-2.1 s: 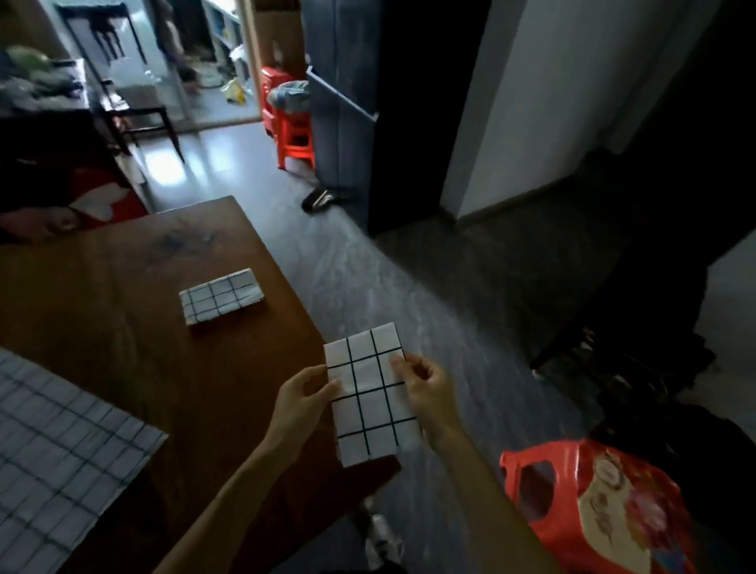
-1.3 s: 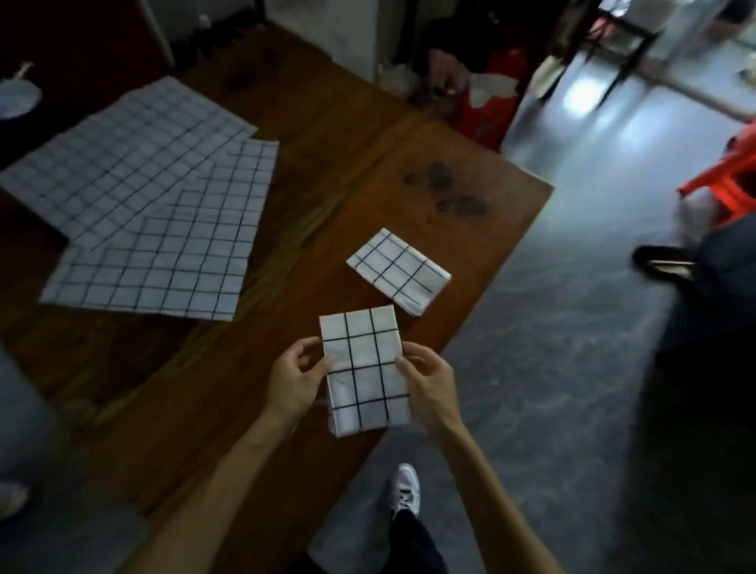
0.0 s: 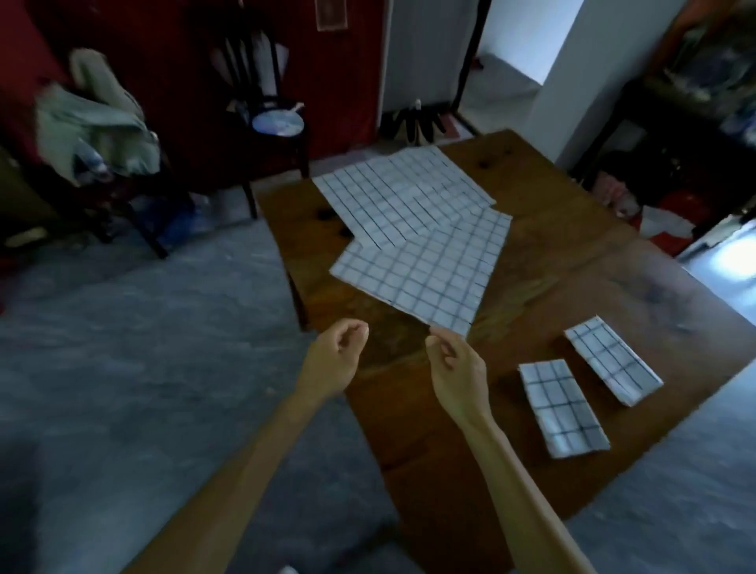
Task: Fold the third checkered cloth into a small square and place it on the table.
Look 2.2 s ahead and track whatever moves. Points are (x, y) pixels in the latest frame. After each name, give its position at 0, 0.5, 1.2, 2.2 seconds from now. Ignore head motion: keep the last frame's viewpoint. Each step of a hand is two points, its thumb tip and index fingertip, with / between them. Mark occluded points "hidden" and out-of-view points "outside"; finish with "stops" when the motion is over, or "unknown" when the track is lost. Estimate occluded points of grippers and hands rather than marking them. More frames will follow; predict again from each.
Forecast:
left hand: (364, 327)/(370, 328) (263, 197)/(270, 195) (328, 125)/(334, 126) (372, 136)/(378, 142)
right hand: (428, 340)/(428, 328) (321, 211)/(330, 202) (363, 131)/(369, 133) (376, 151)/(386, 157)

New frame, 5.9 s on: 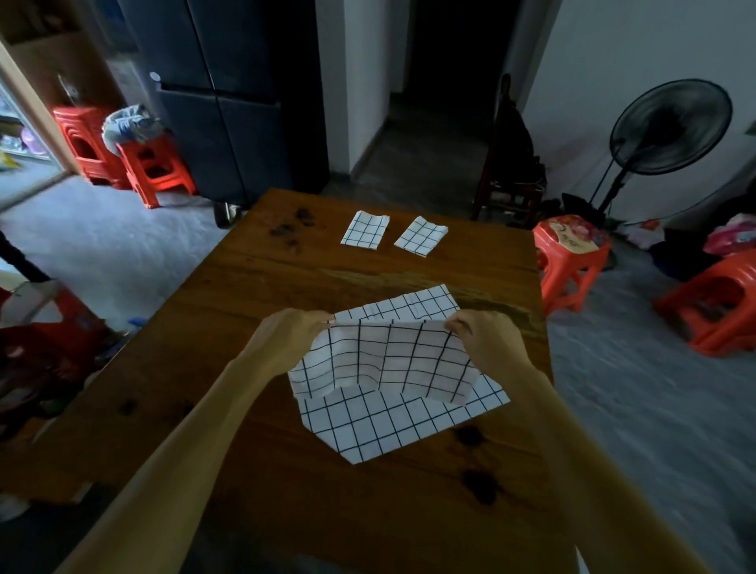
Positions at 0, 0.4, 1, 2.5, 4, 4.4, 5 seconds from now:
white checkered cloth: (384, 359) (401, 362) (423, 352) (435, 325) (394, 368) (413, 365) (434, 360)
right hand: (448, 319)/(447, 327) (425, 309)/(428, 314) (449, 279)/(448, 256) (450, 264)/(450, 264) (404, 318)/(406, 310) (424, 321)/(421, 330) (453, 325)/(445, 333)

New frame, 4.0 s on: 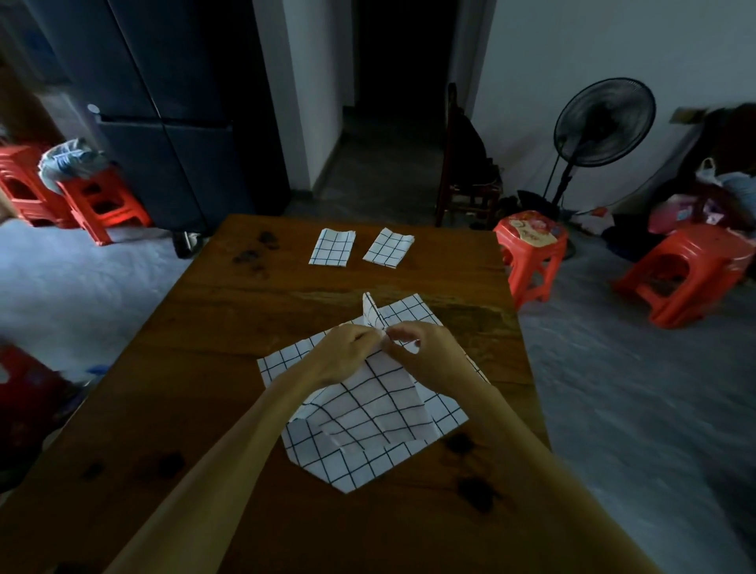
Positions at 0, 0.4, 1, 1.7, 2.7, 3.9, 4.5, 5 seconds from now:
white checkered cloth: (376, 391) (394, 385) (415, 377) (432, 395) (383, 399) (392, 414) stops
left hand: (380, 327)/(378, 357) (382, 324)/(374, 348) (395, 348)/(407, 342) (411, 336)/(413, 328) (358, 333)/(362, 338) (372, 397)/(356, 376) (369, 397)/(356, 377) (376, 397)/(365, 376)
right hand: (380, 338)/(381, 329) (400, 338)/(399, 347) (429, 339)/(422, 347) (431, 344)/(424, 347) (412, 358)/(421, 376) (407, 396)/(413, 375) (417, 395)/(426, 375) (402, 387)/(405, 375)

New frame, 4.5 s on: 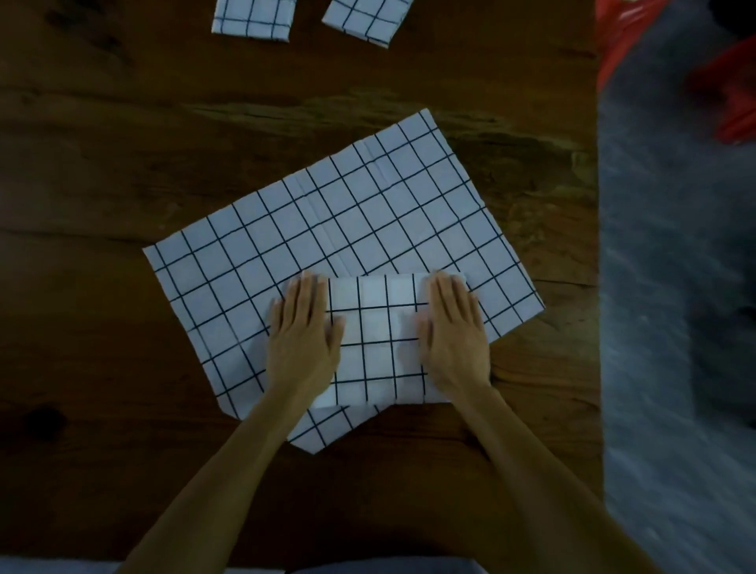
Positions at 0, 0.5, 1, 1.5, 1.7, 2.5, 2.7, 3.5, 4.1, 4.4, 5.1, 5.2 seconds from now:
white checkered cloth: (378, 340) (383, 334) (389, 333) (372, 337) (377, 338) (352, 353) (353, 358) (437, 410) (481, 361) (472, 348) (465, 398) (466, 393)
left hand: (342, 316)/(320, 278) (352, 314)/(335, 277) (368, 317)/(352, 275) (323, 313)/(310, 278) (330, 306)/(316, 272) (311, 260)/(319, 230) (312, 257)/(287, 185) (312, 367)/(338, 333) (364, 345)/(373, 321) (370, 339)/(363, 312) (435, 310)/(467, 297) (441, 313)/(469, 294)
right hand: (419, 313)/(434, 275) (395, 302)/(401, 272) (370, 295)/(375, 265) (408, 302)/(408, 272) (394, 296)/(388, 258) (376, 302)/(387, 323) (376, 313)/(389, 346) (534, 347)/(526, 380) (606, 301)/(611, 223) (607, 293)/(593, 272) (556, 301)/(524, 271) (556, 289)/(528, 264)

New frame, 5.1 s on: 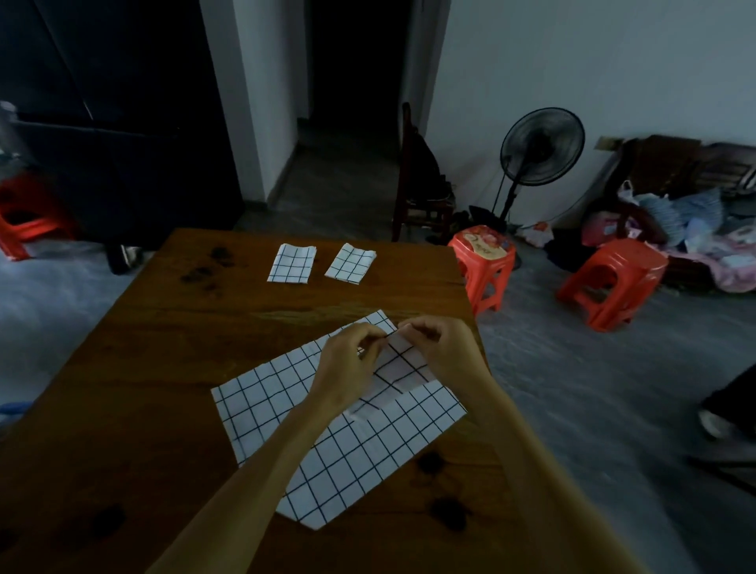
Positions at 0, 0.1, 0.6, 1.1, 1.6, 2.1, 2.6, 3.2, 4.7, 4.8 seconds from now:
white checkered cloth: (392, 370) (392, 368) (394, 356) (388, 372) (386, 357) (390, 355) (389, 350) (390, 350) (395, 348) (400, 342)
left hand: (379, 342)/(387, 335) (381, 341)/(387, 334) (373, 341)/(380, 343) (378, 342)/(381, 332) (352, 354)/(361, 356) (375, 318)/(377, 318) (374, 316)/(379, 324) (373, 317)/(378, 314) (354, 350)/(359, 347) (338, 357)/(346, 361)
right hand: (406, 328)/(399, 325) (405, 326)/(399, 323) (405, 311)/(404, 324) (391, 324)/(388, 334) (406, 335)/(412, 345) (408, 332)/(405, 330) (423, 328)/(414, 319) (431, 324)/(421, 315) (422, 309)/(416, 306) (432, 306)/(426, 302)

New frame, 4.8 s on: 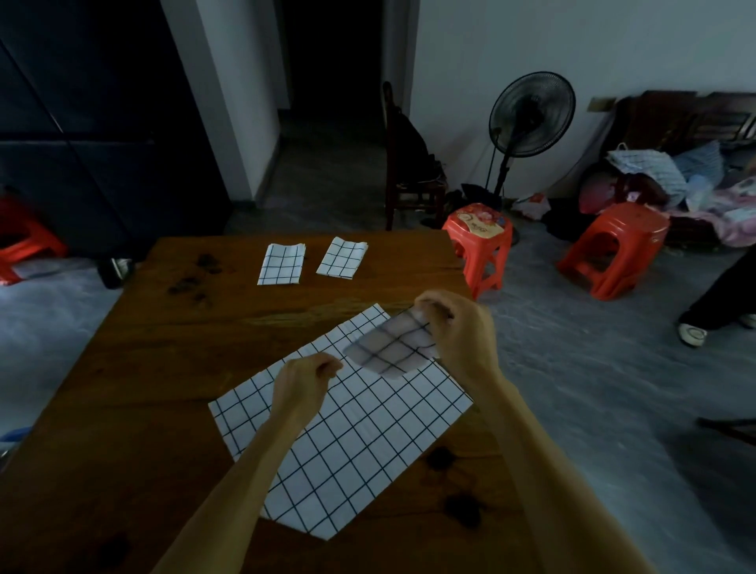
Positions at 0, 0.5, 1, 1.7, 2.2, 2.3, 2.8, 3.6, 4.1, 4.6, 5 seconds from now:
white checkered cloth: (393, 344) (392, 382) (409, 362) (390, 368) (386, 362) (381, 376) (365, 394) (512, 484) (607, 436) (569, 294) (530, 236)
left hand: (332, 363)/(341, 366) (385, 344)/(388, 348) (335, 364)/(336, 360) (348, 368)/(355, 377) (382, 349)/(382, 340) (372, 350)/(376, 347) (333, 376)/(339, 375) (467, 488)/(455, 457) (572, 440)/(559, 414) (547, 299)/(545, 284) (515, 242)/(505, 233)
right hand: (424, 303)/(417, 299) (399, 331)/(394, 332) (427, 316)/(421, 319) (408, 325)/(402, 328) (393, 325)/(387, 329) (388, 331)/(383, 328) (385, 386)/(388, 381) (538, 470)/(532, 467) (633, 412)/(619, 401) (580, 276)/(572, 276) (537, 221)/(534, 219)

